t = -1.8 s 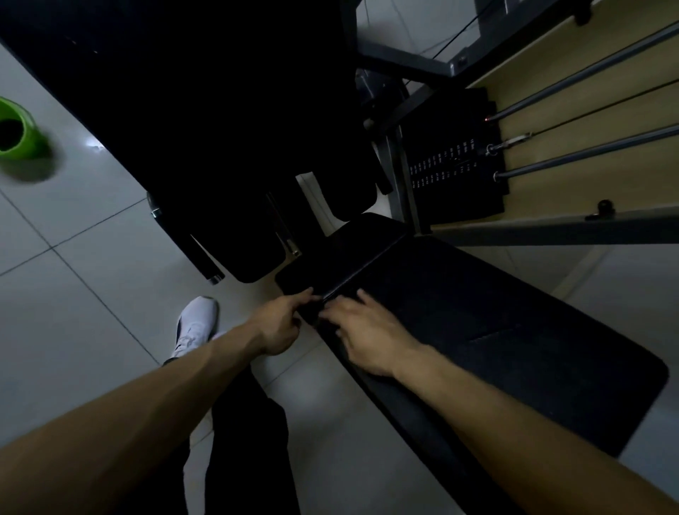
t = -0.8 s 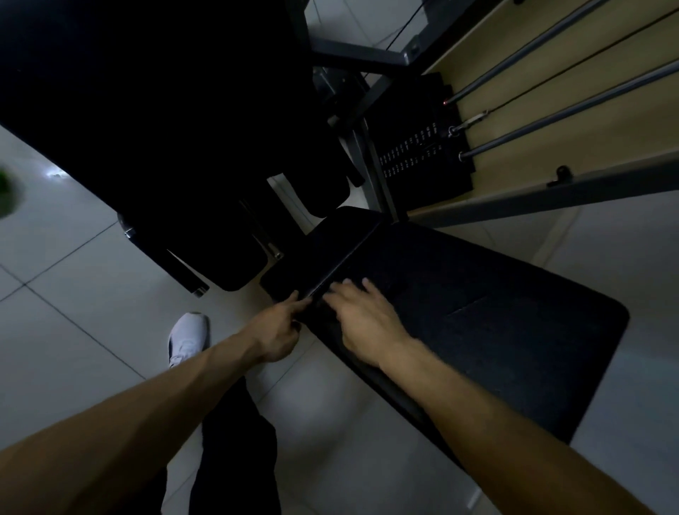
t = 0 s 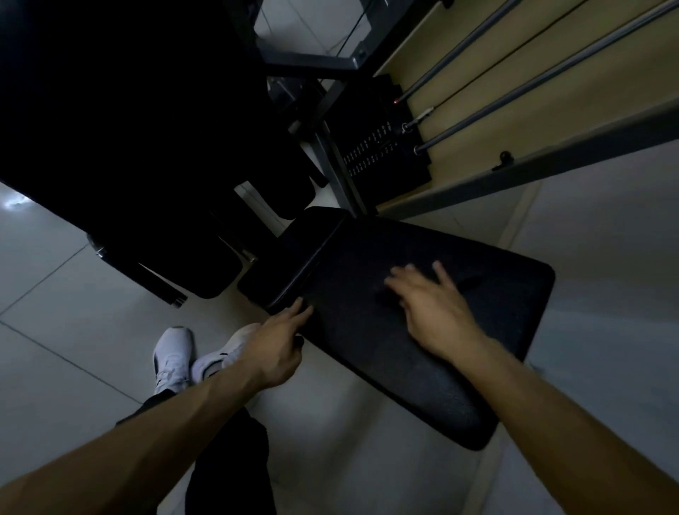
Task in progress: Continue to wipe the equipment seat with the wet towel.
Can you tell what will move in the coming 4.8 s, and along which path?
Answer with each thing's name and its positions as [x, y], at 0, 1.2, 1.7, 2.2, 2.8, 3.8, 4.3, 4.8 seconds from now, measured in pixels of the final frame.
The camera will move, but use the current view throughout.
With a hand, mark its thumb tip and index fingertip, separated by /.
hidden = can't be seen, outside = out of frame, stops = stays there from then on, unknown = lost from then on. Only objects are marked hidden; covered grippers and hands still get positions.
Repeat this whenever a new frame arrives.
dark wet towel: [395, 295] [401, 362] [424, 380] [451, 399] [448, 435] [303, 337] [328, 361] [413, 413]
left hand: [295, 337]/[312, 302] [336, 356]/[365, 323] [344, 358]/[367, 322] [426, 371]/[433, 320] [410, 361]/[419, 346] [316, 342]/[316, 333] [341, 356]/[339, 348] [395, 390]/[398, 375]
right hand: [412, 303]/[391, 273] [414, 401]/[388, 370] [439, 411]/[416, 381] [465, 433]/[450, 405] [462, 445]/[449, 408] [436, 394]/[426, 371] [446, 395]/[438, 386] [511, 388]/[488, 339]

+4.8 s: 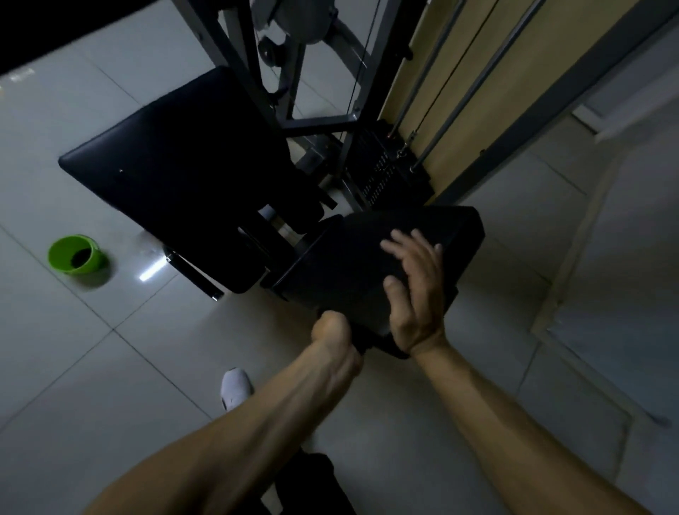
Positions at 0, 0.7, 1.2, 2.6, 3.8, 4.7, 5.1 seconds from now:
dark wet towel: [355, 334] [381, 329] [408, 260] [380, 205] [325, 215] hidden hidden
left hand: [333, 308]/[344, 305] [398, 287]/[407, 321] [421, 271]/[410, 247] [357, 229]/[345, 222] [318, 233]/[310, 233] [306, 237]/[291, 250] [304, 247]/[292, 253]
right hand: [390, 270]/[382, 245] [441, 343]/[472, 311] [449, 261]/[469, 230] [381, 208]/[384, 213] [322, 216]/[328, 219] [319, 225]/[314, 219] [321, 225]/[312, 221]

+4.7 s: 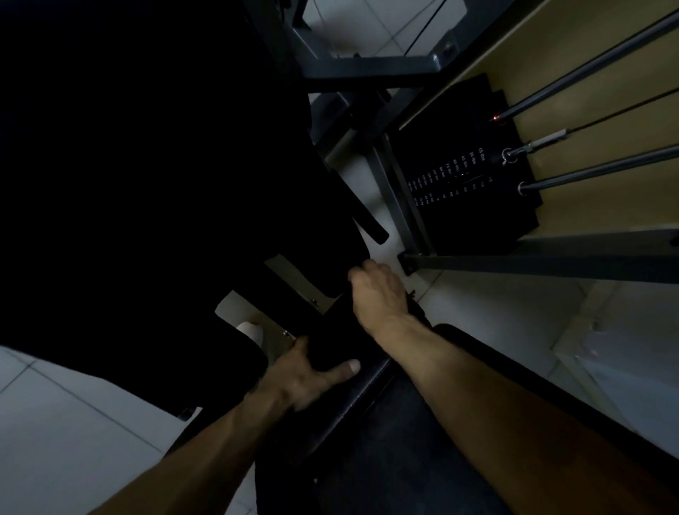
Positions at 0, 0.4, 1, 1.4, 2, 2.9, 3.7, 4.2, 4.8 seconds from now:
dark wet towel: hidden hidden [337, 328] [370, 321] [383, 360] [319, 330] [320, 323] [334, 326] [314, 399]
left hand: [359, 365]/[314, 332] [351, 378]/[315, 336] [354, 381]/[324, 341] [354, 378]/[322, 337] [354, 381]/[328, 341] [321, 403]/[310, 371] [322, 406]/[295, 364] [307, 429]/[292, 387] [309, 436]/[304, 397]
right hand: [367, 297]/[357, 280] [370, 297]/[352, 280] [346, 335]/[331, 312] [380, 323]/[353, 302] [397, 356]/[366, 338] [326, 333]/[308, 322] [324, 327]/[318, 310] [341, 330]/[328, 317] [324, 395]/[298, 378]

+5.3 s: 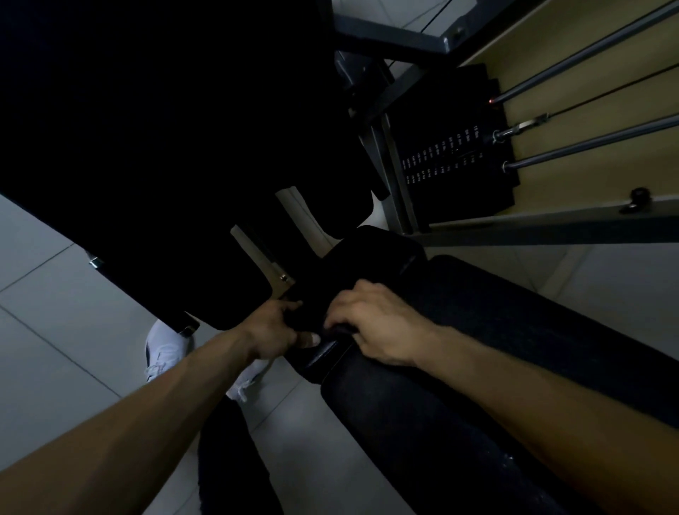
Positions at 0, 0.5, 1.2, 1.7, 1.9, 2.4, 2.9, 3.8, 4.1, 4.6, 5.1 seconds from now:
dark wet towel: [342, 329] [358, 326] [426, 245] [398, 271] [369, 311] [352, 286] [293, 292] [274, 336] [320, 342] [318, 362] [320, 315]
left hand: [316, 340]/[299, 303] [318, 336]/[301, 301] [340, 346]/[317, 296] [334, 346]/[314, 300] [290, 329]/[288, 314] [286, 329]/[285, 333] [285, 334]/[287, 333] [242, 326]/[277, 332] [279, 337]/[293, 336] [280, 338]/[292, 336] [241, 333]/[253, 327]
right hand: [352, 327]/[323, 321] [373, 324]/[347, 324] [435, 243]/[429, 237] [413, 271]/[406, 256] [380, 311]/[370, 297] [358, 290]/[340, 278] [301, 297]/[281, 287] [290, 325]/[259, 333] [339, 335]/[307, 352] [335, 356]/[307, 371] [328, 328]/[295, 306]

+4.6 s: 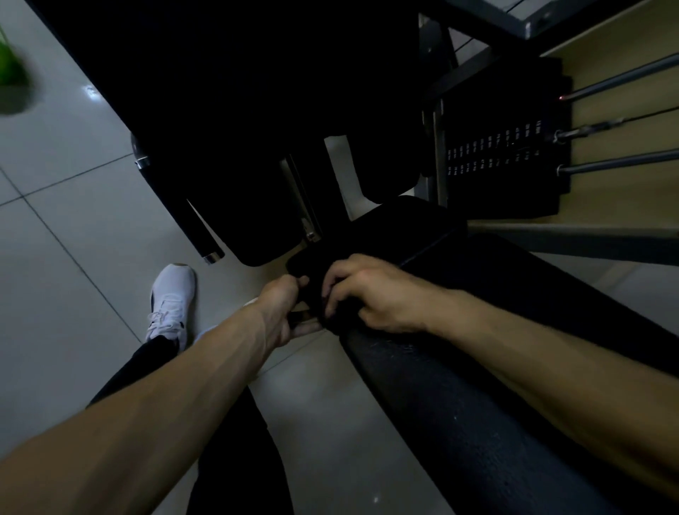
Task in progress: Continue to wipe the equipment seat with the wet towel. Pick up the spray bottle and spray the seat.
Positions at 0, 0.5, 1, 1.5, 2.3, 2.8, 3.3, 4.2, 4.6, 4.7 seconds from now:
dark wet towel: [342, 309] [357, 258] [273, 304] [309, 322] [325, 312] [370, 286] [439, 236] [540, 165] hidden hidden
left hand: [304, 282]/[315, 284] [272, 262]/[284, 259] [266, 294]/[273, 292] [300, 316]/[309, 290] [315, 343]/[344, 303] [374, 291]/[387, 278] [426, 245]/[444, 236] [633, 117]/[560, 147] unknown
right hand: [360, 307]/[330, 315] [361, 274]/[334, 244] [358, 301]/[360, 256] [349, 295]/[352, 252] [391, 262]/[406, 227] [450, 259]/[500, 230] [467, 257]/[497, 238] [590, 220]/[568, 203] unknown

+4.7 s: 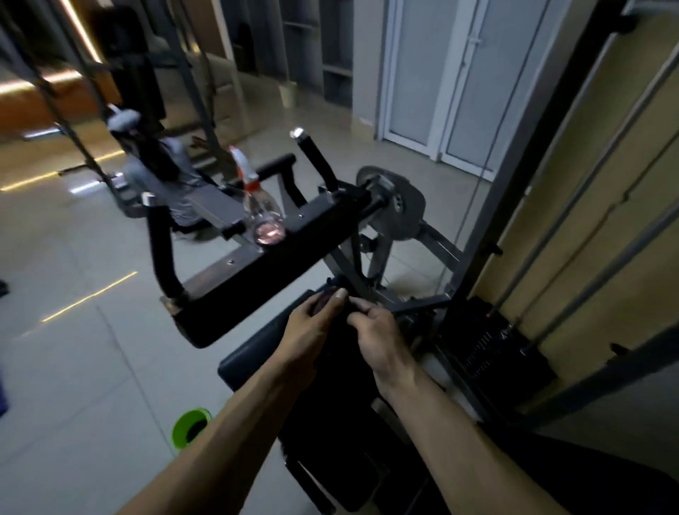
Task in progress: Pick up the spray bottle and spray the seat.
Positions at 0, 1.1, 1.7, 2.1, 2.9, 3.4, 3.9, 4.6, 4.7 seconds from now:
dark wet towel: [337, 306] [298, 236] [318, 358] [303, 373] [220, 446] [255, 465] [298, 425] [253, 313] [245, 286]
clear spray bottle with white and red nozzle: [260, 209] [338, 268] [344, 448] [337, 457] [254, 492] outside [322, 493] [315, 330] [306, 300]
left hand: [345, 294]/[351, 297] [316, 234]/[316, 238] [333, 357]/[331, 359] [319, 370]/[317, 370] [228, 424]/[228, 423] [266, 447]/[265, 446] [309, 426]/[308, 420] [273, 307]/[276, 309] [266, 281]/[268, 283]
right hand: [346, 317]/[326, 302] [316, 242]/[345, 217] [339, 416]/[351, 390] [329, 420]/[340, 412] [236, 455]/[254, 445] [274, 486]/[303, 467] [315, 459]/[334, 456] [314, 313]/[319, 311] [306, 274]/[311, 275]

